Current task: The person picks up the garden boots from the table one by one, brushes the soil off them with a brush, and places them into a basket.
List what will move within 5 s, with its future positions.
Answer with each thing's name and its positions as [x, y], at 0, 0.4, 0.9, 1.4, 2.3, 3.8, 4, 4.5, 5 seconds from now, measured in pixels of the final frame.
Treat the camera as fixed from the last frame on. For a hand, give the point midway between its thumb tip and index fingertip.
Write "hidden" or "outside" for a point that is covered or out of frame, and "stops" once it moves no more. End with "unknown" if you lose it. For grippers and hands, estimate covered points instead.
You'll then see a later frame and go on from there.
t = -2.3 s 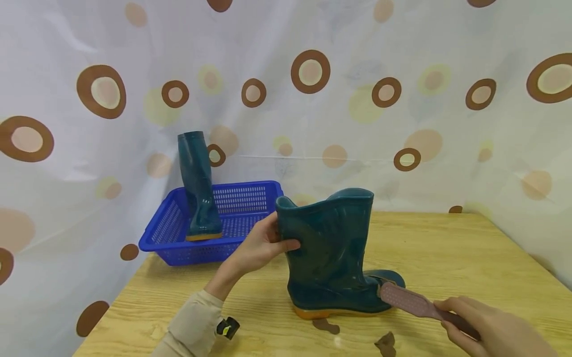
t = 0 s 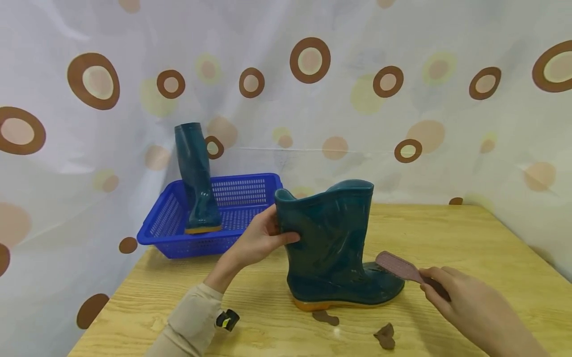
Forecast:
mauve cleaning brush: [413, 274] [422, 269] [405, 274] [395, 265] [402, 262] [416, 268] stops
right hand: [419, 279] [427, 275] [413, 279] [402, 268] [407, 266] [422, 270] [425, 267] [423, 271] [422, 267]

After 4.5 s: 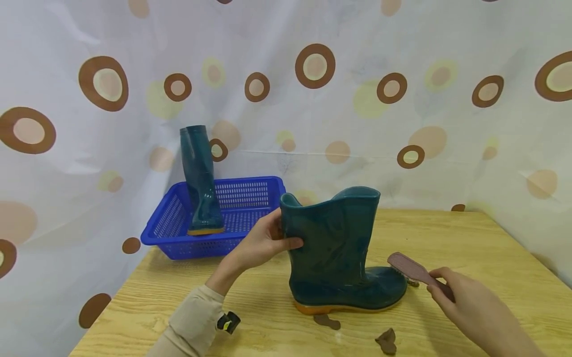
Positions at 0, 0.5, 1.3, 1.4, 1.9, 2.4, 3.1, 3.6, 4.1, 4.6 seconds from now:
teal rubber boot: [334, 256] [338, 257] [355, 281] [358, 283] [388, 296] [369, 289] [365, 286] [368, 292] [399, 290] [424, 279]
mauve cleaning brush: [421, 275] [421, 270] [416, 276] [416, 276] [424, 280] [418, 278] [429, 287] [438, 290] [474, 306] [520, 326]
left hand: [309, 228] [314, 228] [351, 254] [358, 259] [381, 279] [374, 249] [390, 245] [391, 252] [396, 243] [387, 233]
right hand: [427, 277] [426, 272] [415, 277] [415, 278] [424, 283] [422, 281] [434, 289] [443, 290] [463, 292] [495, 307]

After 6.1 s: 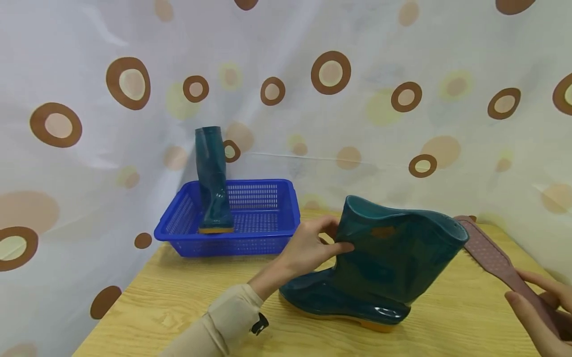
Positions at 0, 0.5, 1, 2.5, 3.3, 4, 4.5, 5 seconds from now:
mauve cleaning brush: hidden hidden hidden [432, 272] [432, 255] [430, 265] [427, 260] [430, 270]

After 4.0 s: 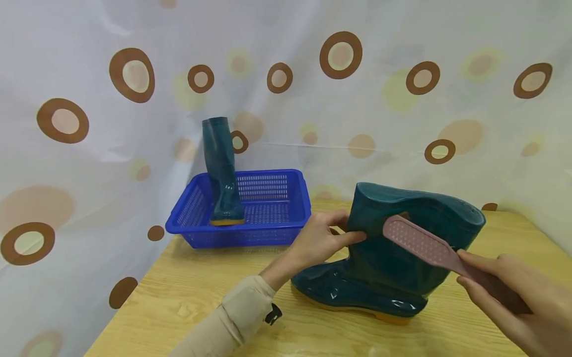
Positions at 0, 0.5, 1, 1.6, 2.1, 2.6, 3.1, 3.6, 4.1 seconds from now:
teal rubber boot: [392, 258] [386, 260] [386, 260] [389, 261] [389, 260] [389, 259] [393, 259] [401, 244] [396, 216]
mauve cleaning brush: [451, 259] [449, 255] [451, 265] [459, 256] [447, 273] [438, 296] [454, 297] [479, 300] [503, 301]
left hand: [368, 232] [364, 233] [366, 231] [367, 232] [367, 232] [367, 231] [369, 229] [372, 214] [365, 183]
right hand: [460, 265] [453, 262] [455, 275] [466, 269] [448, 281] [445, 303] [459, 303] [483, 298] [514, 296]

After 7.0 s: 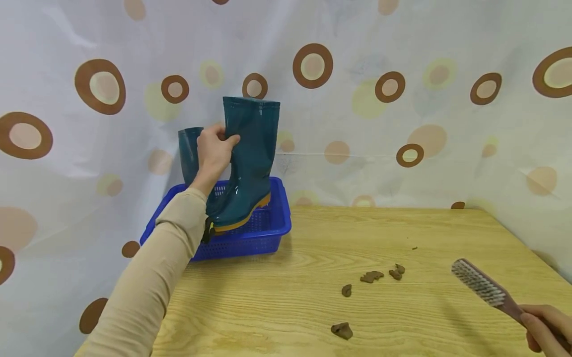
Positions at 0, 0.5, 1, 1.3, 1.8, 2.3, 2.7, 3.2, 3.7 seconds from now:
teal rubber boot: [248, 167] [246, 168] [247, 181] [241, 185] stops
mauve cleaning brush: hidden [505, 304] [485, 281] [465, 262] [438, 239] [437, 241] [439, 254] [438, 266] [440, 268]
left hand: [245, 136] [246, 141] [246, 155] [240, 160] [240, 163] [243, 167] [244, 169] [249, 172] [250, 174]

